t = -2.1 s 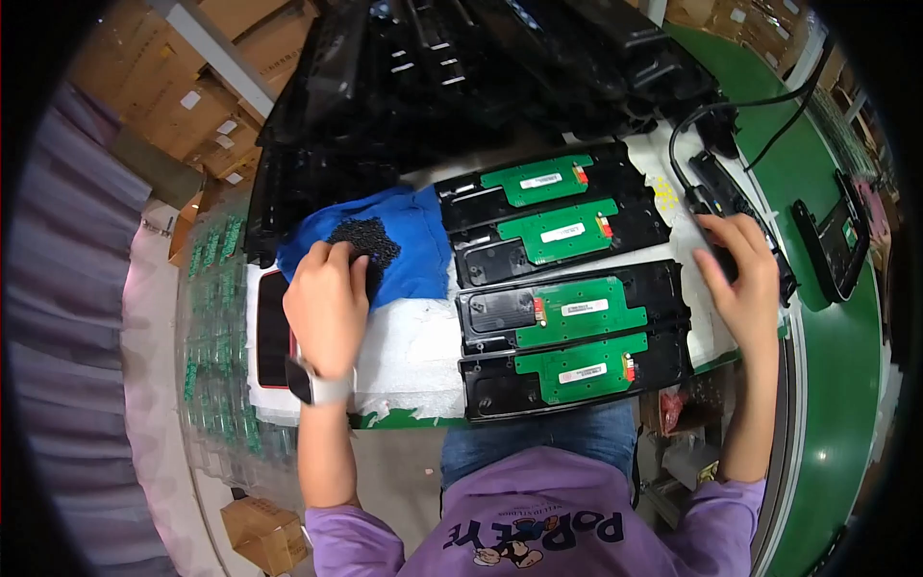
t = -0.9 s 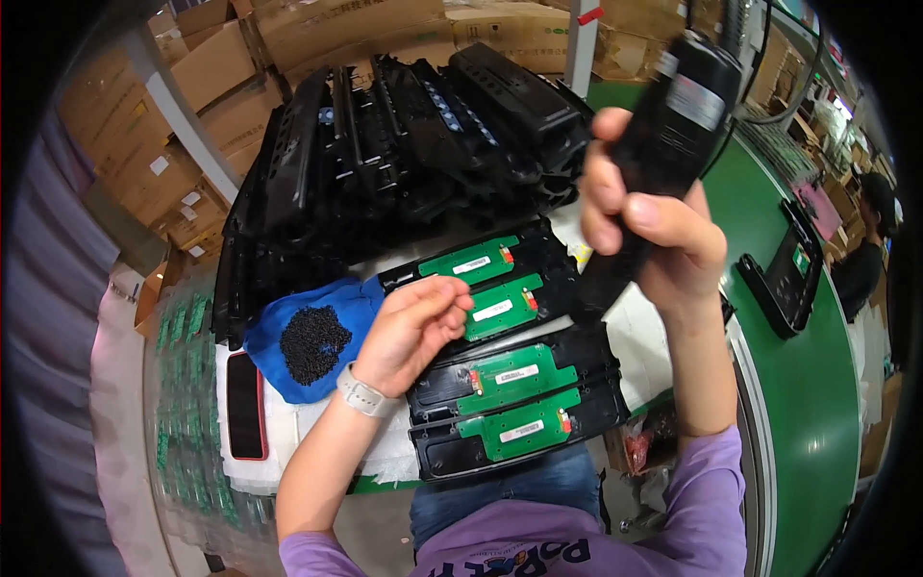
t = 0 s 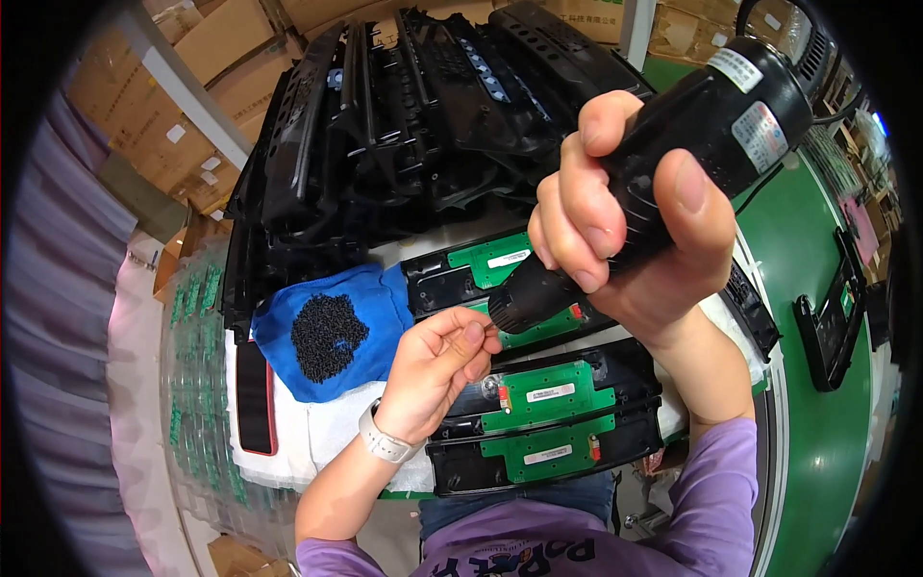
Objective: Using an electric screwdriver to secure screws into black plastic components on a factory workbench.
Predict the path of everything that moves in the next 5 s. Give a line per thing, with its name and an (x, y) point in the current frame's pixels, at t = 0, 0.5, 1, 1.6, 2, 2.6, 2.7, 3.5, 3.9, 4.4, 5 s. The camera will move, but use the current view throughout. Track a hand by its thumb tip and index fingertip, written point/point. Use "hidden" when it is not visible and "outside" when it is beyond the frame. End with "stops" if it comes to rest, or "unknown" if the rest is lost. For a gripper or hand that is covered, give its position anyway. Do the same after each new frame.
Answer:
black electric screwdriver: (663, 176) (596, 164) (529, 181) (592, 170) (655, 198) (643, 188) (609, 173) (528, 222) (662, 193) (654, 202) (555, 207)
left hand: (477, 325)/(494, 325) (439, 298)/(457, 292) (431, 290)/(453, 292) (449, 297)/(454, 293) (467, 315)/(474, 316) (470, 311)/(487, 318) (440, 288)/(468, 291) (434, 287)/(457, 305) (465, 309)/(475, 307) (471, 316)/(482, 318) (422, 290)/(433, 281)
right hand: (698, 137)/(578, 125) (528, 172)/(517, 172) (467, 208)/(478, 206) (524, 193)/(506, 171) (685, 145)/(618, 129) (659, 119)/(604, 137) (558, 162)/(524, 162) (460, 277)/(480, 258) (673, 151)/(619, 134) (678, 153)/(612, 138) (491, 229)/(497, 243)

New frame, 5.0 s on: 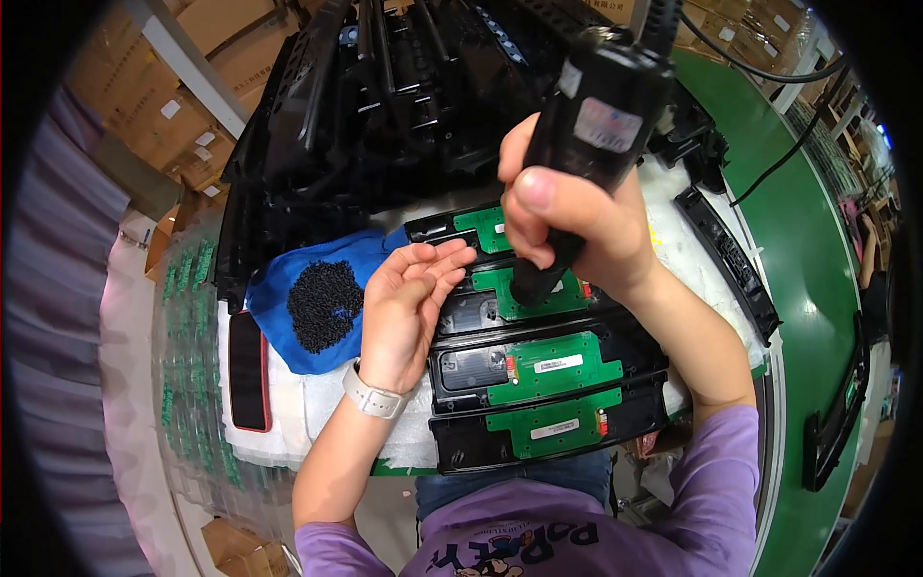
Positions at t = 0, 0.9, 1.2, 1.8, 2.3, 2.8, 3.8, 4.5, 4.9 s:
black electric screwdriver: (584, 162) (557, 216) (672, 159) (650, 159) (625, 138) (627, 130) (583, 134) (738, 162) (725, 165)
left hand: (429, 255)/(441, 245) (481, 282)/(477, 284) (473, 269)/(478, 290) (504, 302)/(504, 304) (330, 290)/(309, 288) (305, 274)/(304, 274) (483, 224)/(503, 240) (498, 271)/(507, 266) (510, 289)/(511, 274)
right hand: (520, 177)/(522, 196) (478, 286)/(483, 234) (726, 100)/(656, 85) (705, 86)/(638, 80) (582, 135)/(565, 133) (580, 123)/(579, 139) (537, 154)/(544, 163) (789, 151)/(698, 98) (764, 144)/(669, 105)

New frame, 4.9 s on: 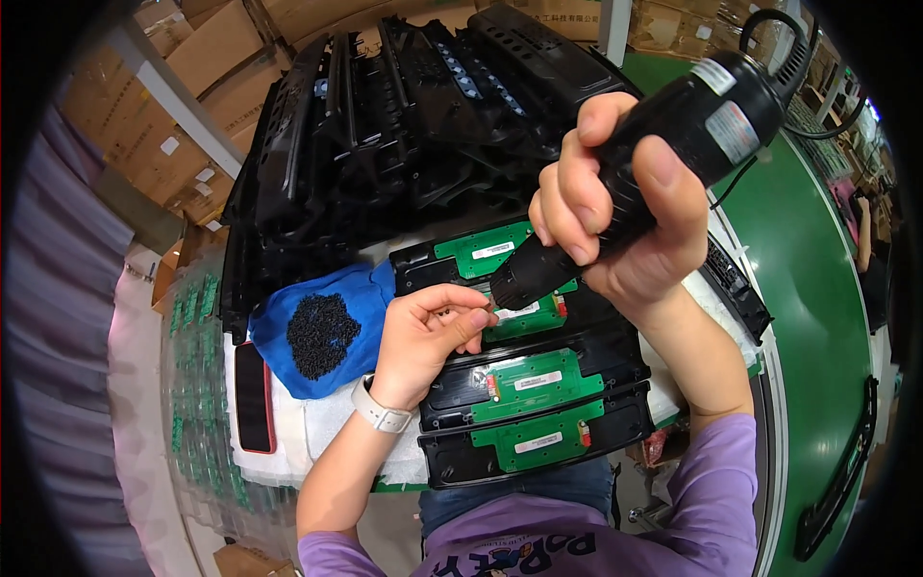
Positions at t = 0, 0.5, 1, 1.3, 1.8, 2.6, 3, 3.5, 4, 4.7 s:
black electric screwdriver: (646, 176) (625, 179) (583, 168) (582, 173) (557, 178) (634, 184) (627, 190) (570, 201) (536, 238) (646, 194)
left hand: (484, 313)/(485, 299) (501, 333)/(503, 327) (456, 285)/(464, 302) (465, 292)/(469, 304) (466, 291)/(474, 306) (491, 319)/(497, 315) (493, 325)/(493, 316) (439, 276)/(458, 274) (454, 283)/(460, 284) (486, 308)/(484, 311)
right hand: (684, 146)/(586, 127) (647, 113)/(591, 122) (540, 170)/(529, 168) (534, 176)/(538, 191) (502, 199)/(523, 215) (661, 132)/(600, 133) (643, 124)/(591, 130) (508, 240)/(508, 227) (476, 301)/(485, 262) (688, 129)/(623, 124)

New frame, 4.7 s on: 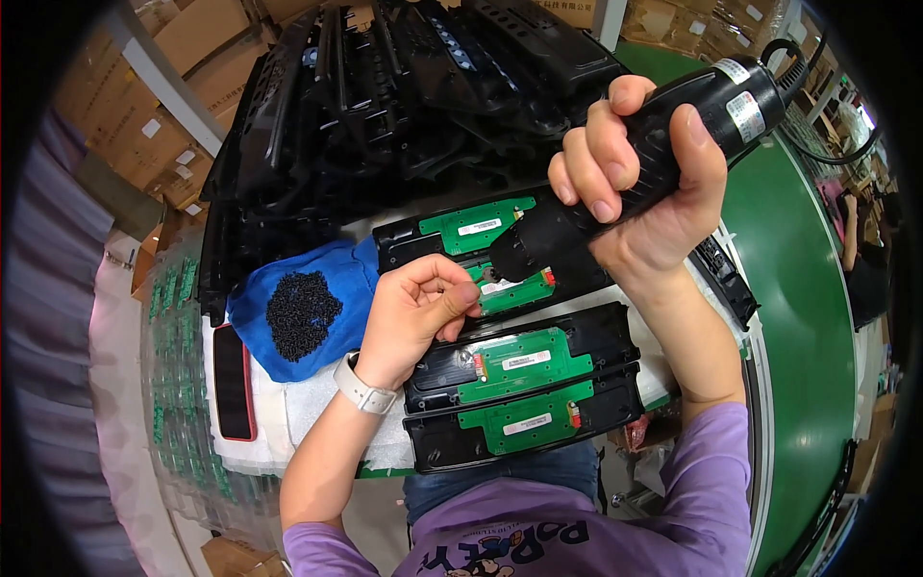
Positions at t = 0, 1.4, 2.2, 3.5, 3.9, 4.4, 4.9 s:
black electric screwdriver: (649, 166) (578, 168) (656, 163) (434, 165) (401, 173) (393, 175) (626, 141)
left hand: (475, 284)/(472, 288) (423, 250)/(440, 266) (478, 292)/(476, 297) (283, 309)/(279, 306) (290, 300)/(297, 304) (357, 271)/(369, 267) (429, 250)/(448, 257)
right hand: (692, 106)/(628, 96) (538, 208)/(534, 198) (682, 116)/(627, 108) (366, 193)/(387, 200) (347, 208)/(383, 218) (344, 218)/(369, 217) (648, 102)/(583, 92)

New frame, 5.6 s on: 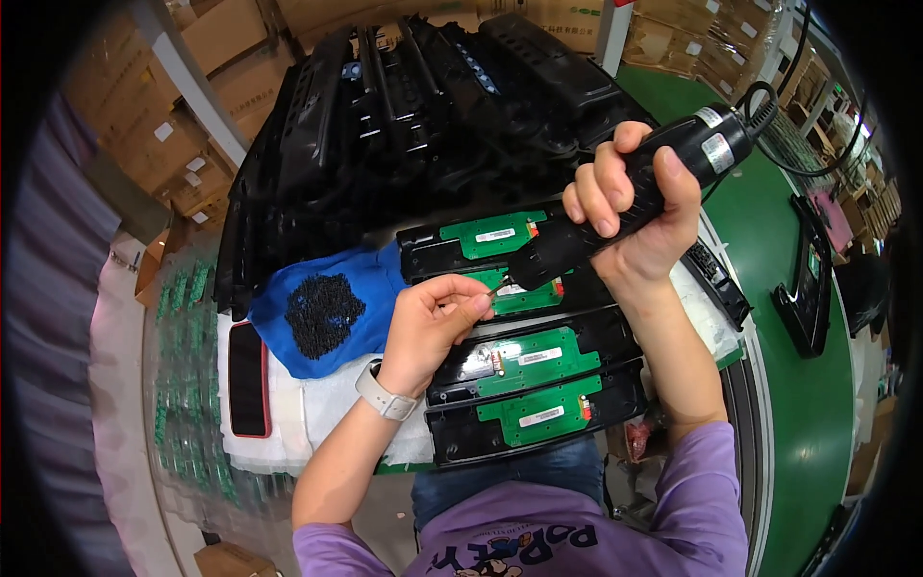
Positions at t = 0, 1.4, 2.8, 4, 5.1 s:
black electric screwdriver: (637, 190) (618, 156) (655, 224) (614, 224) (609, 242)
left hand: (488, 299)/(490, 294) (385, 271)/(405, 260) (495, 322)/(492, 319) (434, 273)/(451, 281) (483, 301)/(480, 300)
right hand: (670, 150)/(631, 141) (584, 149)/(591, 165) (697, 181)/(648, 165) (558, 266)/(547, 244) (550, 303)/(545, 265)

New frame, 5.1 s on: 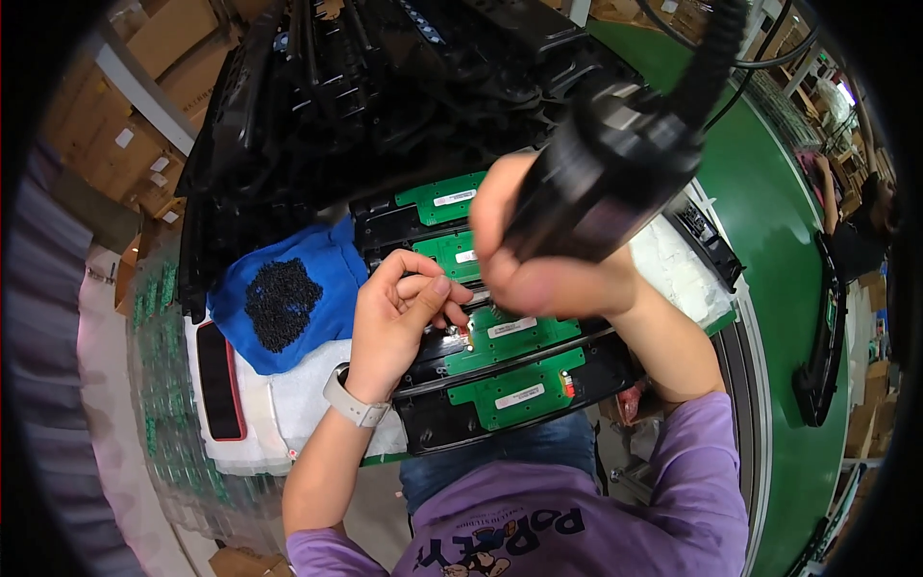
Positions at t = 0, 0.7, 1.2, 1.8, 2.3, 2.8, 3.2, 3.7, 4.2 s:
black electric screwdriver: (577, 202) (640, 183) (638, 176) (598, 191) (716, 191) (716, 204) (694, 201) (651, 189) (640, 196)
left hand: (442, 276)/(439, 274) (462, 305)/(459, 294) (416, 270)/(436, 264) (411, 261)/(431, 269) (445, 283)/(440, 284) (463, 299)/(450, 298) (458, 316)/(458, 312) (318, 293)/(297, 281) (273, 307)/(266, 306)
right hand: (504, 284)/(498, 234) (723, 148)/(633, 119) (590, 197)/(571, 186) (530, 257)/(540, 224) (705, 179)/(644, 154) (720, 187)/(662, 155) (692, 183)/(632, 157) (590, 232)/(564, 203) (571, 259)/(551, 219)

